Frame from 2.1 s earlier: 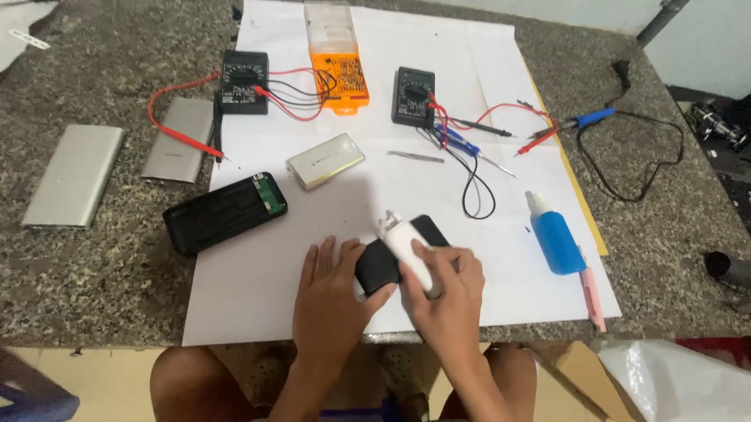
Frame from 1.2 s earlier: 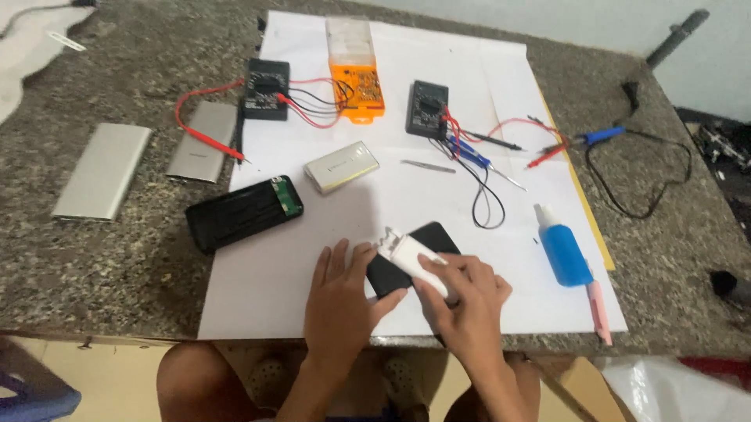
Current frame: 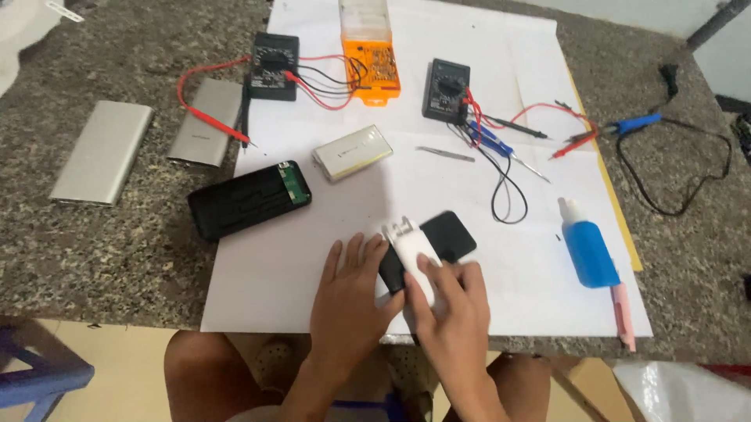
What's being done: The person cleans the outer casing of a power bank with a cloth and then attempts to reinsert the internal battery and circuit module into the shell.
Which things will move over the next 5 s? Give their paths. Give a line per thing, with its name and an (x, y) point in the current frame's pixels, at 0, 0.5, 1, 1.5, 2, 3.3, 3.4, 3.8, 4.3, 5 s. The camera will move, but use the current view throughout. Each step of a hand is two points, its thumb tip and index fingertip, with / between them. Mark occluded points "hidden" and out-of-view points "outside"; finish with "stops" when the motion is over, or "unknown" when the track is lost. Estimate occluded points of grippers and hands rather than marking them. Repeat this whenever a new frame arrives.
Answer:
white cleaning brush tool: (417, 258) (418, 256) (420, 249) (441, 226) (483, 218) (555, 230) (536, 230) (467, 240) (434, 252) (498, 223)
left hand: (399, 288)/(384, 244) (400, 289)/(384, 245) (405, 287)/(386, 240) (407, 291)/(386, 246) (407, 292)/(387, 247) (411, 297)/(388, 254) (412, 298)/(386, 248) (410, 298)/(380, 257) stops
right hand: (411, 281)/(421, 257) (412, 276)/(420, 251) (414, 271)/(423, 247) (438, 244)/(446, 219) (480, 227)/(491, 211) (573, 236)/(529, 221) (559, 237)/(520, 213) (453, 252)/(463, 239) (420, 265)/(430, 241) (488, 234)/(509, 195)

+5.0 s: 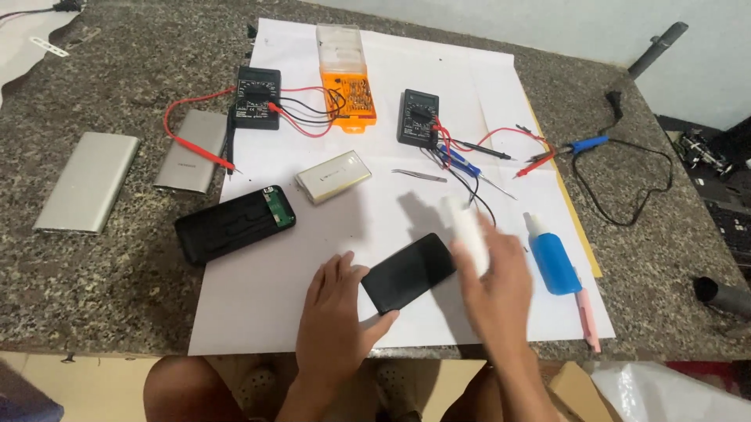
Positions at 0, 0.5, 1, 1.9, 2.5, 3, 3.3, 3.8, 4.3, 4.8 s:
white cleaning brush tool: (467, 237) (391, 275) (442, 244) (412, 264) (458, 239) (418, 262) (436, 251) (444, 258) (441, 249) (420, 267)
left hand: (394, 311)/(364, 278) (387, 311)/(367, 270) (392, 312)/(366, 277) (406, 300)/(384, 261) (411, 300)/(383, 265) (405, 298)/(383, 263) (412, 298)/(385, 263) (411, 300)/(384, 263) (413, 300)/(385, 262) (407, 303)/(385, 262)
right hand: (459, 247)/(476, 212) (393, 289)/(394, 252) (438, 251)/(451, 217) (408, 273)/(413, 244) (454, 243)/(468, 218) (411, 273)/(427, 250) (428, 257)/(443, 238) (434, 270)/(456, 239) (432, 257)/(454, 244) (411, 283)/(428, 254)

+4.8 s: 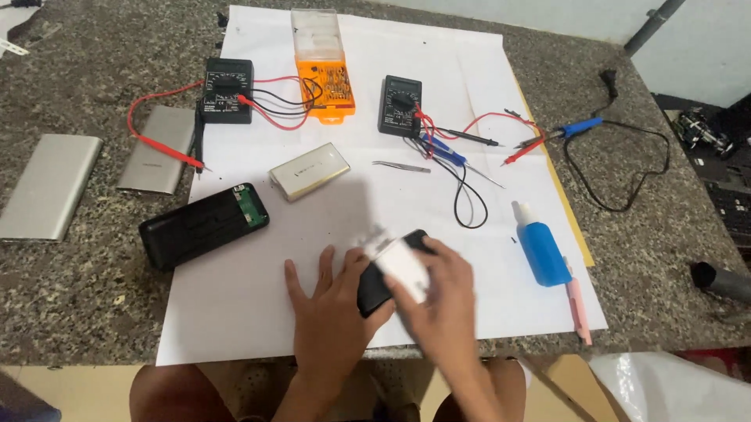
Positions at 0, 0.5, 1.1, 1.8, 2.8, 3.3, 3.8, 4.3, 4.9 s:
white cleaning brush tool: (399, 265) (399, 256) (403, 263) (416, 219) (404, 230) (445, 207) (399, 257) (405, 219) (398, 262)
right hand: (390, 283)/(408, 251) (391, 270)/(411, 251) (395, 279)/(417, 262) (405, 223)/(429, 214) (394, 235)/(419, 219) (437, 211)/(454, 211) (392, 268)/(413, 256) (396, 220)/(422, 203) (391, 275)/(413, 256)

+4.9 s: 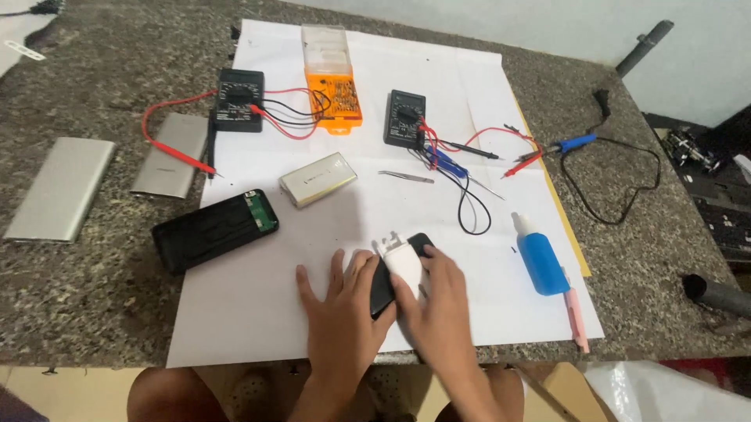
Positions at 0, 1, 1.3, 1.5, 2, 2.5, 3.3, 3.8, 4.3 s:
white cleaning brush tool: (402, 267) (426, 260) (421, 227) (414, 240) (410, 240) (423, 257) (411, 227) (416, 245) (422, 264)
right hand: (396, 279)/(417, 262) (417, 268)/(438, 249) (413, 229)/(435, 221) (407, 247)/(431, 218) (404, 246)/(426, 243) (417, 268)/(435, 250) (406, 229)/(430, 227) (411, 254)/(435, 245) (416, 278)/(440, 233)

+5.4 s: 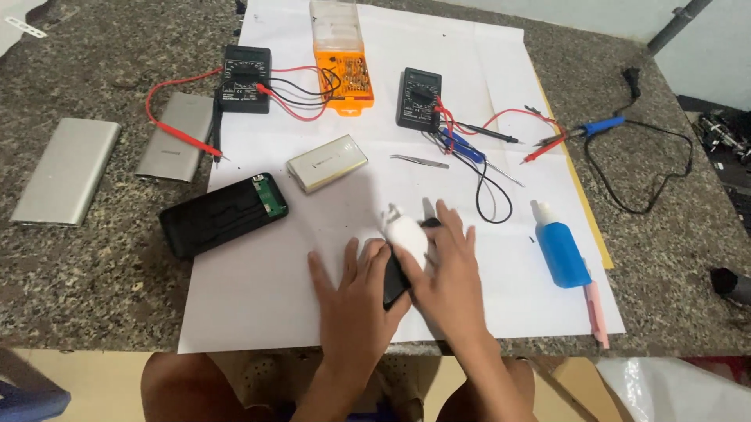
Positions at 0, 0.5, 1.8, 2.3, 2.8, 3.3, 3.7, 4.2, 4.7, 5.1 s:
black power bank cover: (407, 263) (407, 263) (408, 264) (408, 262) (416, 259) (455, 276) (427, 283) (418, 259) (413, 261) (417, 279)
white cleaning brush tool: (406, 239) (424, 218) (410, 249) (428, 236) (506, 274) (509, 315) (476, 265) (405, 211) (494, 275) (431, 273)
left hand: (404, 292)/(382, 250) (412, 289)/(384, 248) (402, 304)/(387, 245) (412, 287)/(381, 247) (411, 293)/(380, 251) (450, 318)/(412, 276) (445, 344)/(394, 294) (365, 303)/(352, 291) (384, 291)/(369, 231) (405, 311)/(380, 268)
right hand: (399, 251)/(418, 238) (414, 226)/(441, 223) (398, 260)/(422, 249) (416, 246)/(443, 234) (519, 266)/(487, 263) (537, 299)/(481, 281) (486, 258)/(478, 258) (401, 227)/(407, 209) (492, 267)/(489, 257) (423, 294)/(439, 263)

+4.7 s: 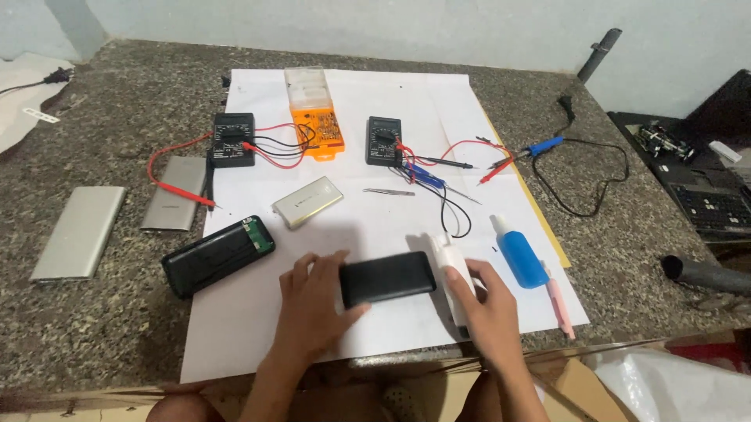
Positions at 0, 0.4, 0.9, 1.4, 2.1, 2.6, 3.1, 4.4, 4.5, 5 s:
black power bank cover: (387, 278) (391, 292) stops
white cleaning brush tool: (454, 279) (402, 285) (405, 266) (376, 288) (430, 255) (408, 277) (388, 280) (398, 259) (403, 255) (382, 286)
left hand: (365, 308)/(347, 256) (385, 324)/(358, 287) (383, 326)/(355, 291) (368, 320)/(352, 293) (385, 328)/(353, 291) (383, 326)/(354, 292) (385, 328)/(353, 295) (385, 325)/(355, 291) (385, 328)/(353, 291) (377, 322)/(353, 294)
right hand: (449, 272)/(451, 265) (396, 304)/(409, 276) (396, 275)/(419, 259) (367, 294)/(386, 276) (422, 257)/(443, 248) (401, 287)/(423, 273) (382, 294)/(398, 271) (391, 265)/(412, 257) (396, 260)/(416, 249) (377, 297)/(394, 280)

